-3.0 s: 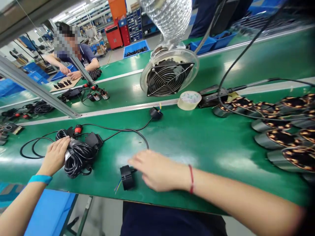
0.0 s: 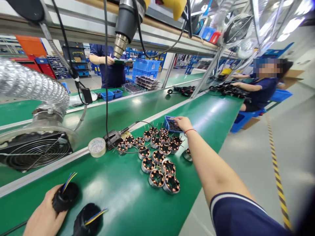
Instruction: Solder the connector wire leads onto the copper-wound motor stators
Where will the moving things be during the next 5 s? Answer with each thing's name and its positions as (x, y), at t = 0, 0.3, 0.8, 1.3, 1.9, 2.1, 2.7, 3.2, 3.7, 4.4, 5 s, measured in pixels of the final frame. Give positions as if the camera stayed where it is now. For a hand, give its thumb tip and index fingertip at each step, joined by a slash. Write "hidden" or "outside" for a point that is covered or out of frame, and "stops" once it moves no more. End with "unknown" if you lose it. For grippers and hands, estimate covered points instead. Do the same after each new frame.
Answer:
round black connector housing with wire leads: (65, 197) (63, 191) (61, 201) (62, 200) (60, 203) (61, 202) (60, 204) stops
small black heat-shrink sleeves: hidden (143, 141) (59, 191) (65, 190) (64, 194) (65, 193) (63, 193) (61, 200) (65, 193) (62, 195) (68, 191)
left hand: (65, 199)/(62, 188) (60, 205)/(61, 182) (61, 199)/(66, 196) (61, 201)/(66, 200) (62, 202)/(66, 201) (61, 201)/(66, 200) (61, 202)/(66, 200) (62, 202)/(68, 201) (62, 203)/(67, 202) (63, 205)/(68, 205) (61, 201)/(67, 199)
right hand: (169, 118)/(170, 118) (145, 138)/(142, 140) (58, 189)/(61, 188) (65, 188)/(68, 185) (64, 190)/(67, 189) (62, 194)/(65, 193) (64, 189)/(66, 188) (58, 198)/(61, 197) (65, 190)/(71, 187) (60, 195)/(65, 190) (65, 192)/(69, 186)

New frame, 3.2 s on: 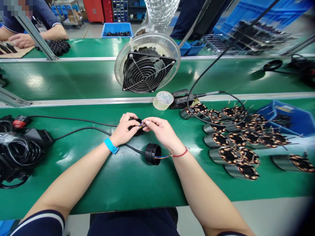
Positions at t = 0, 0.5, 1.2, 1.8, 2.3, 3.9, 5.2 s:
round black connector housing with wire leads: (137, 127) (137, 127) (137, 128) (137, 127) (136, 125) (137, 117) (137, 117)
round black connector housing with wire leads: (153, 154) (153, 154) (153, 154) (153, 154) (153, 154) (152, 147) (147, 138)
left hand: (138, 126)/(141, 128) (138, 127)/(140, 128) (140, 128)/(141, 130) (138, 125)/(140, 126) (137, 129)/(140, 117) (154, 150)/(154, 144) unknown
right hand: (143, 122)/(141, 123) (148, 119)/(148, 120) (145, 120)/(145, 119) (146, 121)/(145, 119) (140, 120)/(141, 120) outside (306, 93)/(307, 94)

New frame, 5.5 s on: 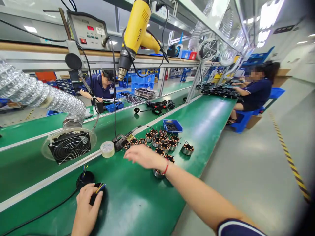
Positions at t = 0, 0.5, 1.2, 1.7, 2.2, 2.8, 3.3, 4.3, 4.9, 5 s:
round black connector housing with wire leads: (97, 195) (95, 204) (93, 200) (94, 198) (92, 200) (92, 201) (92, 201) (92, 201) (84, 197) (85, 198)
small black heat-shrink sleeves: (125, 156) (100, 190) (96, 188) (100, 179) (96, 183) (96, 185) stops
left hand: (103, 194)/(100, 194) (99, 195)/(98, 200) (98, 193)/(96, 195) (94, 188)/(96, 192) (93, 189)/(95, 192) (93, 189)/(95, 193) (94, 189)/(96, 194) (93, 188)/(94, 194) (78, 187)/(78, 191) (80, 187)/(80, 191)
right hand: (126, 154)/(125, 157) (97, 198)/(102, 195) (97, 189)/(96, 193) (99, 176)/(101, 179) (97, 181)/(99, 180) (96, 182)/(99, 183) (95, 188)/(98, 191) (97, 186)/(98, 186) (115, 175)/(113, 174) (113, 174)/(112, 176)

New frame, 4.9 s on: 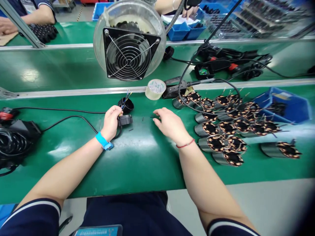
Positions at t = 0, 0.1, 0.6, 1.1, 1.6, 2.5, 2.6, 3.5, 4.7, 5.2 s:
round black connector housing with wire leads: (125, 121) (126, 121) (132, 129) (132, 128) (132, 128) (125, 120) (125, 121) (132, 131) stops
small black heat-shrink sleeves: (139, 119) (139, 119) (140, 120) (140, 119) (139, 118) hidden hidden (139, 122) (138, 123) (135, 126)
left hand: (121, 110)/(121, 113) (123, 111)/(123, 114) (137, 122)/(137, 126) (136, 121)/(135, 125) (136, 120)/(135, 124) (122, 109)/(122, 112) (124, 111)/(123, 113) (139, 124)/(137, 127) (138, 123)/(136, 127) (135, 130)/(133, 133)
right hand: (156, 119)/(153, 116) (153, 117)/(151, 117) (142, 117)/(143, 116) (143, 115)/(145, 117) (142, 115)/(145, 118) (133, 129)/(132, 131) (135, 128)/(134, 131) (141, 119)/(143, 120) (136, 122)/(139, 121) (133, 125)/(136, 125)

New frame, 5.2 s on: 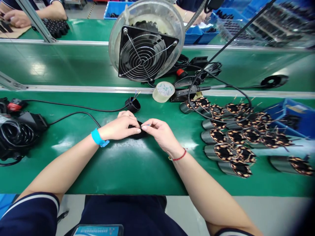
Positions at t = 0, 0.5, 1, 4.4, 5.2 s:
round black connector housing with wire leads: (137, 130) (133, 121) (137, 126) (141, 138) (141, 138)
soldering iron: (203, 88) (203, 88) (203, 88) (203, 88) (176, 135)
left hand: (141, 132)/(139, 134) (137, 119)/(133, 121) (134, 116)/(135, 111) unknown
right hand: (140, 126)/(142, 127) (159, 118)/(155, 115) (165, 116)/(162, 116) unknown

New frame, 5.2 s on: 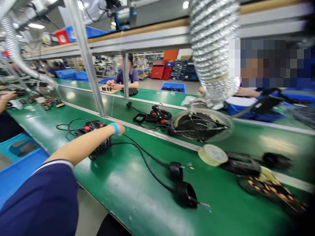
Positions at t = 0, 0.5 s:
soldering iron: (227, 210) outside
thin silver solder wire: (122, 108) (151, 143)
left hand: (133, 126)/(131, 123) (186, 203)/(173, 202)

